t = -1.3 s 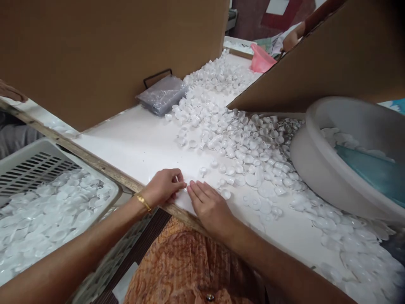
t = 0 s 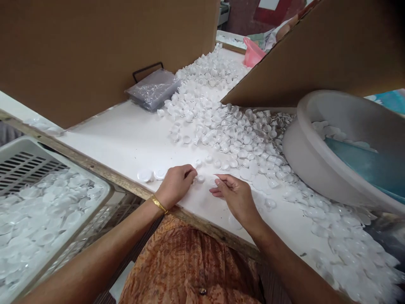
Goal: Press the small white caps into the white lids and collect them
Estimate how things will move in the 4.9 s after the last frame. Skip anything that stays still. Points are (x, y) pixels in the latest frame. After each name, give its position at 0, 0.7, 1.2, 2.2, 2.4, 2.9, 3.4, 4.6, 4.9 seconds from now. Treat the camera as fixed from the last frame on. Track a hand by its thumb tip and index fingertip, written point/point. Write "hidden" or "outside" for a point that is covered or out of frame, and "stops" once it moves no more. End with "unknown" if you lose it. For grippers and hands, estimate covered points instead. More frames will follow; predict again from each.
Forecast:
white round lid: (215, 181) (201, 177) (201, 178) (200, 176) (193, 178) (156, 178) stops
white round lid: hidden hidden hidden hidden hidden (258, 187) (205, 187) (200, 183) (197, 183)
left hand: (198, 171)/(197, 180) (202, 172)/(198, 175) (203, 174)/(198, 174) (204, 173)/(198, 179) (192, 176)/(185, 178) (202, 166)/(202, 164) (202, 182)/(203, 184) (200, 183)/(196, 178) (197, 183)/(192, 179)
right hand: (216, 179)/(213, 177) (210, 190)/(202, 178) (209, 188)/(202, 178) (205, 192)/(200, 179) (210, 199)/(205, 182) (259, 191)/(255, 186) (207, 185)/(208, 182) (201, 181)/(202, 180) (197, 184)/(198, 179)

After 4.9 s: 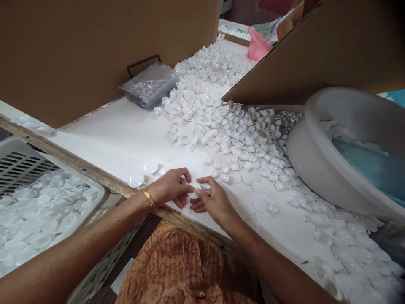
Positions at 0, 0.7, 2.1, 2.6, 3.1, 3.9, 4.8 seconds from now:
white round lid: (195, 187) (166, 166) stops
white round lid: hidden hidden (207, 189) (207, 188) (201, 191) (163, 179) (163, 179)
white round lid: hidden hidden hidden hidden hidden (251, 185) (207, 189)
left hand: (195, 188)/(190, 183) (208, 191)/(210, 186) (208, 186)/(202, 188) (209, 186)/(204, 184) (202, 186)/(199, 184) (204, 185)/(208, 184) (205, 188)/(204, 186)
right hand: (195, 189)/(196, 182) (244, 187)/(241, 183) (209, 186)/(211, 188) (208, 185)/(208, 184) (209, 189)/(210, 185) (259, 183)/(250, 181) (210, 197)/(207, 190)

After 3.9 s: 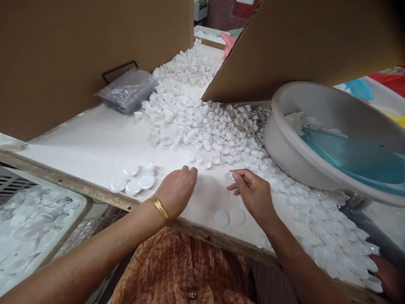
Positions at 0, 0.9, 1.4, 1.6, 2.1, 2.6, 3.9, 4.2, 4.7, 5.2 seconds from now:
white round lid: (231, 178) (191, 186) (189, 187) (189, 188) (189, 188) hidden hidden (175, 198) (175, 195) (178, 196)
left hand: (187, 183)/(192, 182) (189, 185)/(188, 184) (190, 185)/(188, 184) (191, 183)/(188, 184) (192, 182)/(187, 185) (184, 164)/(184, 167) (185, 167)/(187, 159) (158, 169)/(158, 161) (158, 157)/(155, 159) (177, 144)/(181, 130)
right hand: (237, 175)/(230, 174) (194, 194)/(191, 188) (196, 196)/(188, 189) (197, 195)/(189, 189) (198, 197)/(187, 190) (189, 206)/(180, 195) (191, 194)/(184, 185) (181, 191)/(176, 185) (175, 186)/(170, 180) (205, 170)/(199, 164)

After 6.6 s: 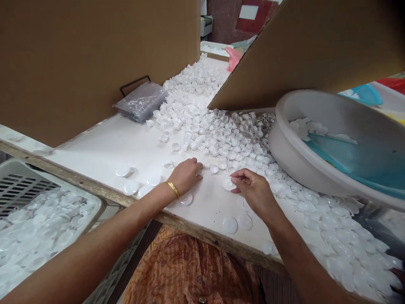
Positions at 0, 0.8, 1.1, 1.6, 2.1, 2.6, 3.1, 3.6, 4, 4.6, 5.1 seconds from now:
white round lid: (229, 183) (201, 178) (200, 179) hidden hidden hidden (148, 172) stops
white round lid: hidden hidden hidden hidden hidden hidden hidden (229, 177) (204, 179) (204, 177) hidden
left hand: (201, 175)/(202, 171) (197, 177)/(199, 177) (196, 178)/(198, 175) (201, 164)/(201, 163) (201, 165)/(201, 164) (203, 178)/(203, 167) (198, 174)/(197, 167) (204, 176)/(201, 185) (200, 173)/(198, 185) (205, 170)/(202, 174) (205, 160)/(201, 163)
right hand: (232, 177)/(231, 178) (208, 182)/(202, 184) (205, 187)/(197, 179) (205, 186)/(198, 181) (208, 189)/(200, 181) (198, 189)/(190, 179) (241, 185)/(242, 180) (235, 176)/(230, 177) (210, 185)/(206, 183) (212, 191)/(202, 183) (209, 191)/(203, 186)

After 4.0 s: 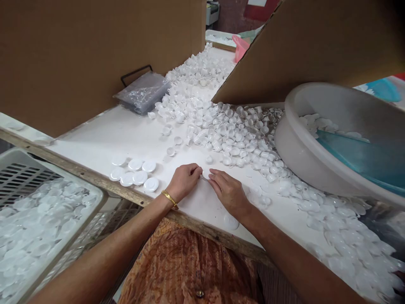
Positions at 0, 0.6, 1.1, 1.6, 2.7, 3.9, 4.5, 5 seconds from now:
white round lid: (206, 175) (205, 173) hidden hidden (159, 167) stops
white round lid: hidden hidden hidden hidden (239, 186) (215, 179) hidden hidden
left hand: (201, 169)/(199, 180) (206, 165)/(204, 169) (206, 155)/(203, 158) (202, 157)/(203, 159) (215, 179)/(214, 173) (212, 175)/(211, 179) (217, 169)/(216, 165) (220, 162)/(216, 162)
right hand: (211, 180)/(207, 179) (214, 187)/(203, 179) (210, 186)/(204, 182) (210, 189)/(202, 182) (239, 188)/(239, 187) (222, 190)/(213, 182) (224, 193)/(215, 185) (221, 194)/(212, 185)

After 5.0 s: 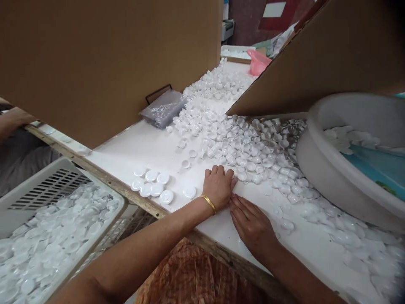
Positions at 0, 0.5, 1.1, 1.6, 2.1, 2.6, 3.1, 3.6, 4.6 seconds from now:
left hand: (236, 176)/(231, 175) (202, 167)/(200, 163) (220, 183)/(228, 172) (225, 186)/(229, 180) (241, 183)/(244, 178) (224, 177)/(226, 172) (233, 204)/(233, 206) (221, 179)/(220, 177) (208, 171)/(211, 169)
right hand: (237, 212)/(227, 201) (182, 220)/(174, 203) (247, 179)/(243, 176) (242, 205)/(240, 212) (264, 193)/(261, 186) (264, 180)/(259, 181) (270, 190)/(268, 192) (225, 187)/(217, 181) (224, 196)/(212, 189)

